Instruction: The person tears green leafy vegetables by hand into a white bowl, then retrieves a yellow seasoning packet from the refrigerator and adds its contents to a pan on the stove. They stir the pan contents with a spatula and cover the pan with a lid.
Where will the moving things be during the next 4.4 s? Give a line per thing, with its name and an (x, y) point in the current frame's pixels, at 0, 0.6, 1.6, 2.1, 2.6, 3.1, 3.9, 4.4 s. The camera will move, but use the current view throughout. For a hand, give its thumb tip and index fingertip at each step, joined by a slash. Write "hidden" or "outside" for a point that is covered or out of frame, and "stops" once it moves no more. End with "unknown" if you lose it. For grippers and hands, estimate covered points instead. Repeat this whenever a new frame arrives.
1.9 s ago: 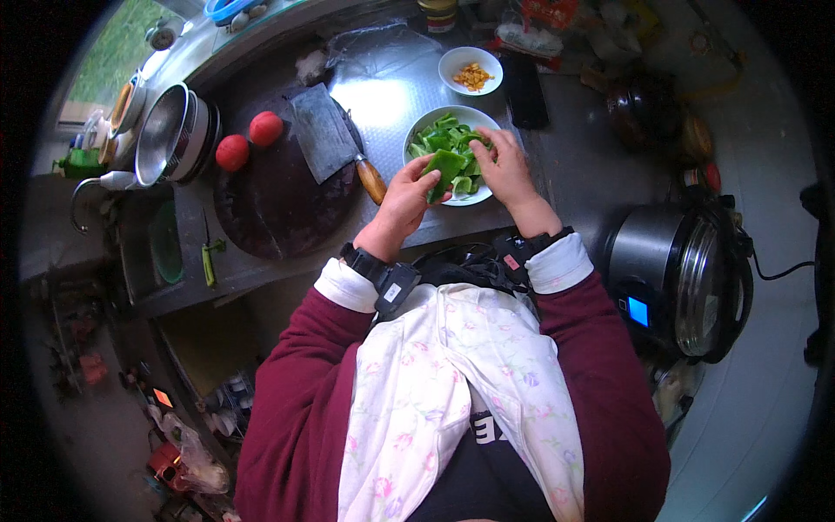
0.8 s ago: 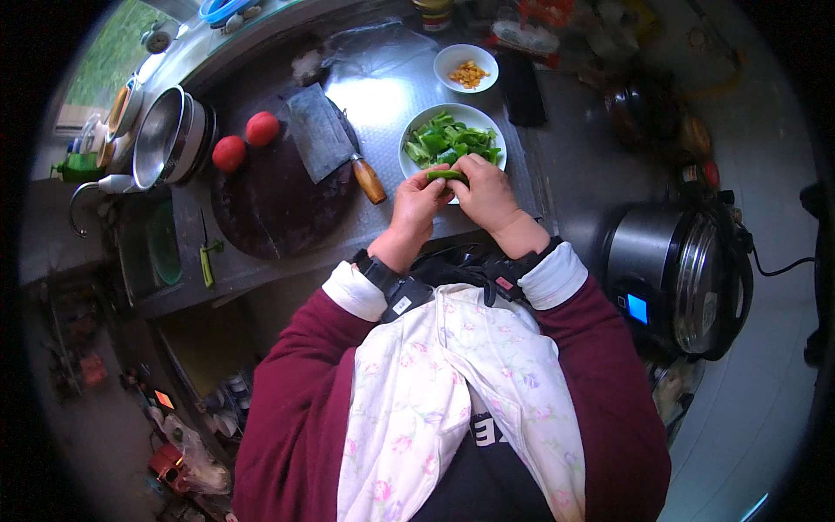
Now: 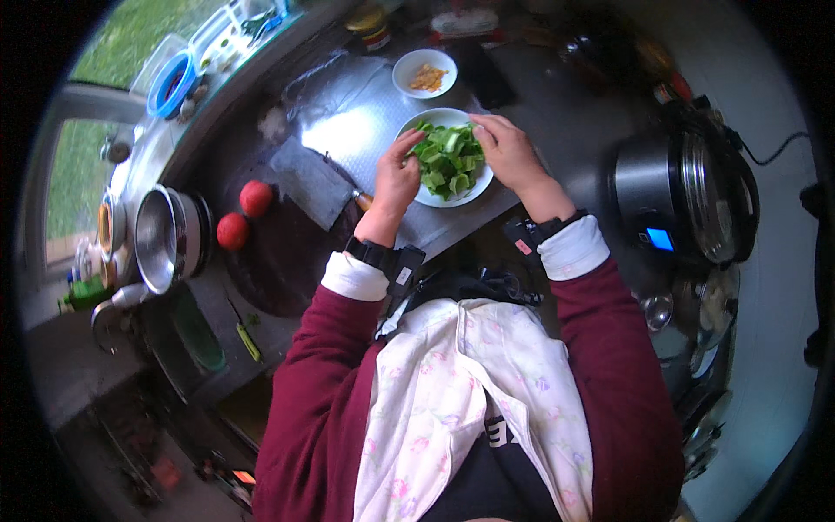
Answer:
left hand: (412, 152)/(419, 130) (571, 217)/(585, 172) (631, 431)/(625, 427) (632, 441)/(633, 433) (612, 433)/(609, 425) (616, 421)/(626, 405) (672, 422)/(668, 407) (695, 427)/(705, 422)
right hand: (477, 132)/(473, 116) (617, 179)/(546, 136) (572, 480)/(576, 477) (552, 497)/(557, 495) (587, 489)/(591, 485) (585, 493)/(588, 489) (575, 495)/(580, 492) (558, 499)/(562, 495)

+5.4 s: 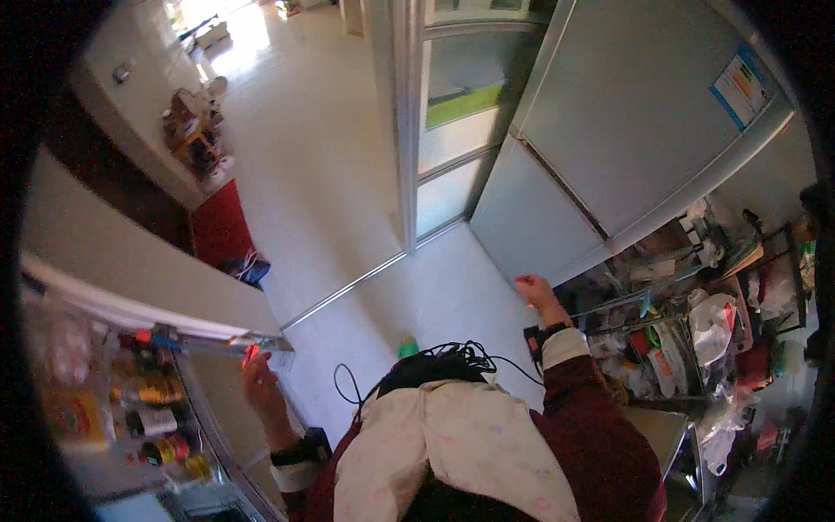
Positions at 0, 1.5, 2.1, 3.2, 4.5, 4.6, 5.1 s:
grey upper refrigerator door: (639, 117) (648, 265) (675, 323) (642, 303) (607, 185) (607, 185) hidden
yellow seasoning box: hidden hidden (608, 235) (602, 151) (440, 460) (452, 477) outside
left hand: (263, 363)/(269, 362) (402, 155)/(416, 145) (549, 203)/(558, 204) (586, 175)/(616, 144) (408, 453)/(427, 502) (417, 469)/(432, 518) outside
right hand: (516, 280)/(515, 278) (517, 311)/(529, 312) (561, 433)/(568, 427) (573, 406)/(575, 426) (403, 464)/(408, 466) (413, 483)/(414, 483) outside

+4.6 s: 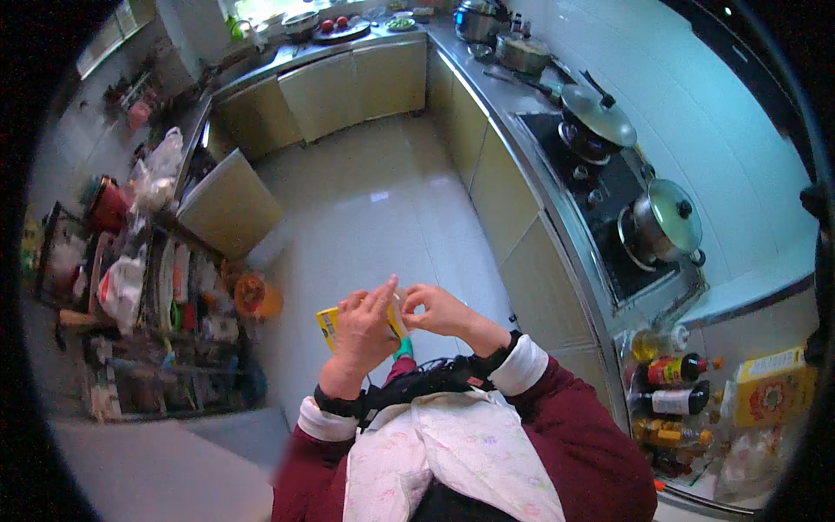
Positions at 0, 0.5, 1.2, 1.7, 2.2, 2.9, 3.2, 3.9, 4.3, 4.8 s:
yellow seasoning box: (359, 321) (359, 188) (406, 80) (460, 64) stops
orange plastic seasoning tray: hidden (403, 191) (456, 98) (494, 79) (498, 65) (485, 57) (485, 58) (470, 48) (469, 53) (446, 48)
left hand: (394, 333)/(392, 281) (380, 211)/(397, 170) (416, 96)/(433, 76) (461, 76)/(478, 65) (485, 52)/(493, 59) (492, 46)/(505, 59) (495, 51)/(505, 63) (490, 40)/(498, 54) (484, 46)/(494, 58) (455, 37)/(462, 47)
right hand: (401, 322)/(402, 318) (406, 195)/(401, 193) (475, 95)/(472, 99) (512, 81)/(508, 84) (506, 70)/(506, 74) (492, 54)/(497, 50) (493, 49)/(495, 49) (494, 43)/(499, 42) (511, 63)/(516, 64) (478, 59)/(479, 64)

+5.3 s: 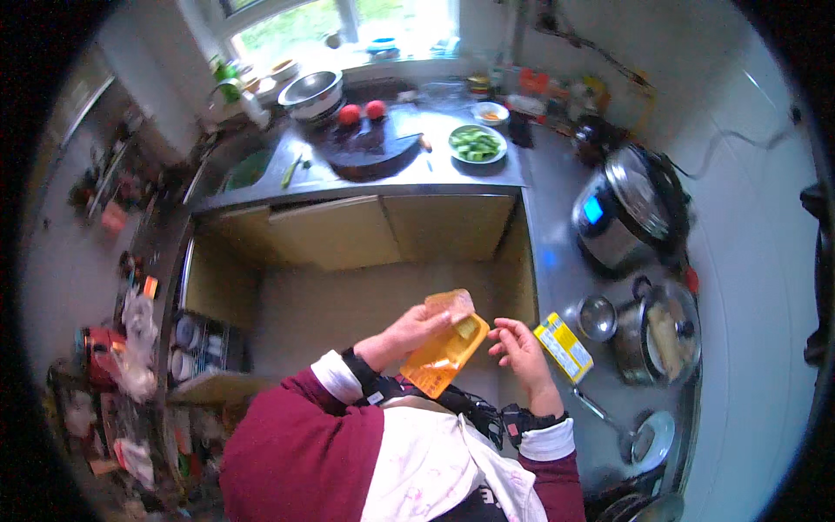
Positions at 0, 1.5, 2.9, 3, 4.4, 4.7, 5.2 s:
orange plastic seasoning tray: (445, 350) (252, 251) (184, 336) (184, 345) (199, 341) (221, 327) (313, 359)
small green-handled knife: (291, 171) (285, 160) (156, 306) (155, 315) (170, 371) (193, 363) (296, 458)
left hand: (451, 314)/(463, 309) (236, 247)/(235, 242) (171, 332)/(173, 326) (166, 344)/(169, 338) (190, 364)/(201, 376) (216, 348)/(224, 365) (334, 376)/(341, 393)
right hand: (503, 332)/(498, 322) (303, 180)/(302, 165) (187, 222)/(180, 236) (180, 219)/(172, 234) (147, 328)/(150, 334) (223, 385)/(243, 379) (303, 462)/(310, 459)

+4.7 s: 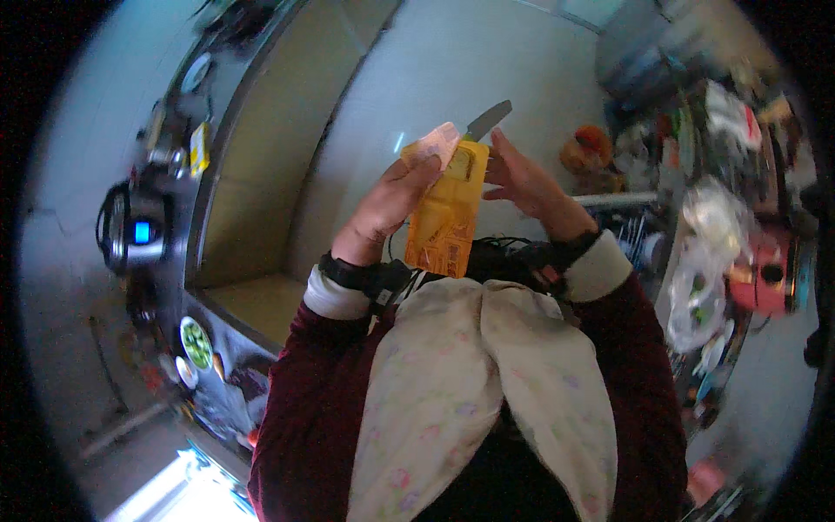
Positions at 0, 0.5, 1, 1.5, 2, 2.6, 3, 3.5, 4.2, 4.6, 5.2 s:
orange plastic seasoning tray: (446, 206) (316, 148) (243, 99) (243, 89) (248, 89) (244, 88) (239, 85) stops
small green-handled knife: (479, 128) (397, 54) (281, 42) (232, 61) (233, 70) (235, 71) (231, 65) (233, 61) (241, 67) stops
left hand: (438, 159)/(451, 146) (276, 118)/(301, 111) (216, 86)/(236, 87) (226, 77)/(227, 81) (225, 91)/(226, 92) (229, 92)/(226, 87) (229, 89)/(225, 89) (243, 82)/(226, 85) stops
right hand: (491, 137)/(470, 153) (394, 51)/(394, 59) (278, 50)/(285, 49) (232, 69)/(236, 69) (237, 75)/(241, 74) (239, 75)/(242, 73) (236, 60)/(234, 62) (236, 57)/(236, 58) (244, 62)/(246, 61) stops

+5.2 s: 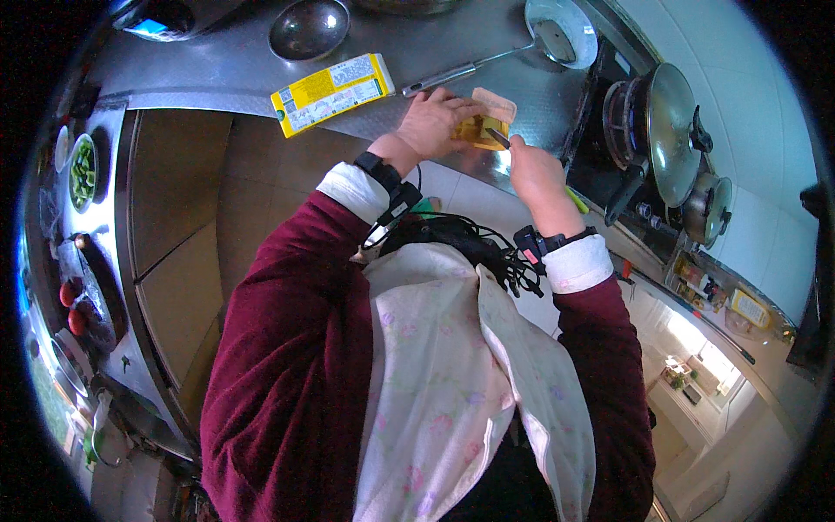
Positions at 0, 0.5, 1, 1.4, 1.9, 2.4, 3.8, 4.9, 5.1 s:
orange plastic seasoning tray: (479, 129) (487, 127) (486, 131) (478, 132) (482, 113) (475, 113) (562, 164) stops
small green-handled knife: (505, 141) (498, 134) (513, 138) (532, 133) (534, 158) stops
large glass pan lid with black handle: (675, 134) (675, 134) (675, 134) (675, 134) (675, 134) (675, 134) (670, 137) (707, 41) (723, 72)
small brown seasoning piece: hidden hidden hidden (482, 134) hidden hidden (625, 301) hidden hidden
left hand: (466, 144)/(484, 111) (473, 147)/(491, 114) (471, 145)/(491, 113) (468, 147)/(487, 111) (462, 142)/(481, 110) (458, 147)/(480, 109) (675, 121)/(681, 99) (655, 104)/(677, 53) (678, 112)/(697, 95)
right hand: (515, 153)/(517, 146) (514, 146)/(509, 139) (524, 155)/(524, 147) (525, 142)/(536, 125) (478, 133)/(474, 130) (468, 131)/(465, 128) (630, 299)/(630, 299) (703, 229)/(692, 230) (673, 246)/(660, 250)

